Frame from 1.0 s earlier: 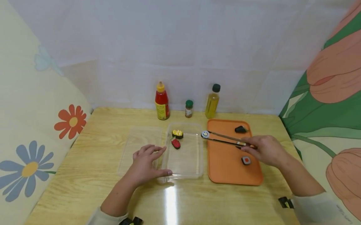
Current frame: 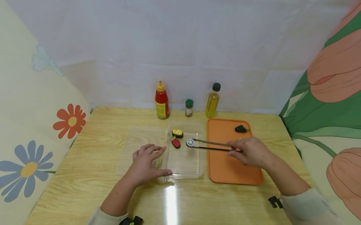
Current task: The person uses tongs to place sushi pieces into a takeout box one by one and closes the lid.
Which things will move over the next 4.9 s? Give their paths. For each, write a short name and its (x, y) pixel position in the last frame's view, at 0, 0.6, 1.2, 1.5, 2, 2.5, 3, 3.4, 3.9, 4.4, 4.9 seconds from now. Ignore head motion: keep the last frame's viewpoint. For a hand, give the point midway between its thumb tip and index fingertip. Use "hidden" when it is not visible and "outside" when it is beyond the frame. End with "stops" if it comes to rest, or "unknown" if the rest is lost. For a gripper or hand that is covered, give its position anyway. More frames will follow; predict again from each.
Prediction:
metal tongs: (215, 146) (204, 150) (197, 150) (194, 151) (191, 153) (197, 151) (207, 148) (214, 146) (225, 143) (237, 141) (247, 140)
round smiley face sushi: (191, 143) (180, 148) (175, 152) (174, 154) (173, 157) stops
right hand: (214, 149) (204, 151) (196, 151) (194, 150) (192, 151) (197, 150) (206, 148) (214, 147) (223, 147) (235, 146) (244, 145)

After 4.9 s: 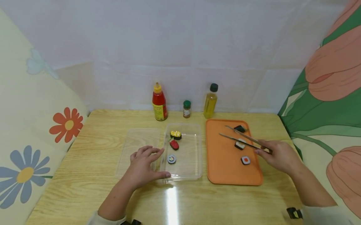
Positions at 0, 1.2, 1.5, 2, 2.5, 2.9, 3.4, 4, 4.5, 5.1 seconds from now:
metal tongs: (245, 140) (254, 139) (254, 139) (255, 138) (253, 137) (249, 137) (243, 135) (229, 135) (219, 138) (212, 140)
black cone hand roll sushi: (239, 129) (239, 129) (239, 129) (240, 128) (237, 126) (232, 125) (225, 123) (209, 125) (197, 129) (190, 131)
right hand: (242, 146) (251, 147) (251, 147) (251, 147) (251, 146) (247, 145) (241, 143) (228, 143) (215, 146) (208, 146)

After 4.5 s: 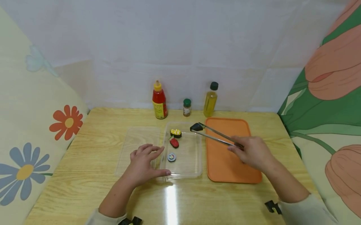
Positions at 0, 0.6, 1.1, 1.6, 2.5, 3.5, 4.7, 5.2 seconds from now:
metal tongs: (219, 137) (212, 138) (206, 138) (202, 138) (199, 135) (213, 133) (233, 138) (242, 141)
black cone hand roll sushi: (197, 128) (190, 130) (188, 132) (186, 135) (185, 135) (190, 139) stops
right hand: (215, 144) (208, 145) (204, 143) (200, 143) (196, 140) (211, 137) (231, 145) (240, 148)

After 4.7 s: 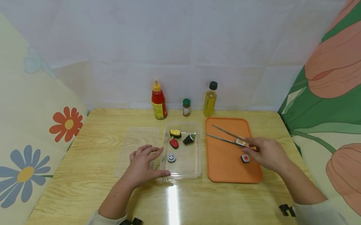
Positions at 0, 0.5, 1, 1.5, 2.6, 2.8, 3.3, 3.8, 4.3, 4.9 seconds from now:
metal tongs: (232, 138) (242, 141) (253, 147) (260, 151) (261, 153) (260, 152) (254, 150) (247, 147) (238, 142) (228, 141)
square sushi with yellow center: (240, 142) (240, 142) (240, 142) (240, 142) (239, 142) (238, 140) (231, 138) (223, 136) (214, 133) (203, 134)
right hand: (231, 145) (240, 148) (249, 153) (257, 157) (257, 159) (256, 158) (250, 156) (243, 153) (237, 148) (227, 147)

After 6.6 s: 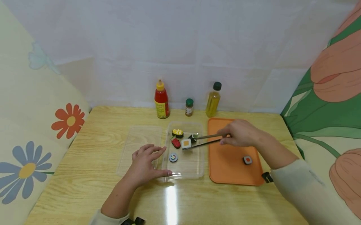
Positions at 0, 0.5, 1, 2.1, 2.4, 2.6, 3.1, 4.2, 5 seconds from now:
metal tongs: (208, 140) (204, 139) (204, 140) (212, 141) (215, 143) (219, 144) (229, 146) (253, 157) (269, 167)
right hand: (205, 139) (201, 138) (200, 139) (211, 140) (217, 143) (219, 145) (229, 148) (251, 160) (267, 172)

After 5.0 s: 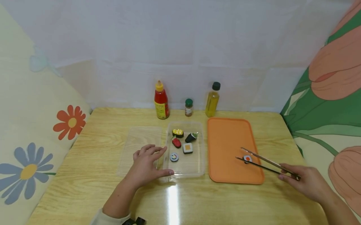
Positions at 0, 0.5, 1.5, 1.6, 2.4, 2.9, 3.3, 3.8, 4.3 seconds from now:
metal tongs: (268, 165) (273, 170) (273, 168) (273, 168) (261, 159) (252, 155) (246, 152) (239, 149) (229, 149)
square sushi with red center: (248, 159) (248, 159) (245, 156) (245, 156) (233, 149) (224, 146) (218, 144) (211, 143) (200, 147)
right hand: (266, 170) (270, 175) (271, 173) (270, 172) (259, 165) (251, 159) (245, 156) (238, 153) (229, 152)

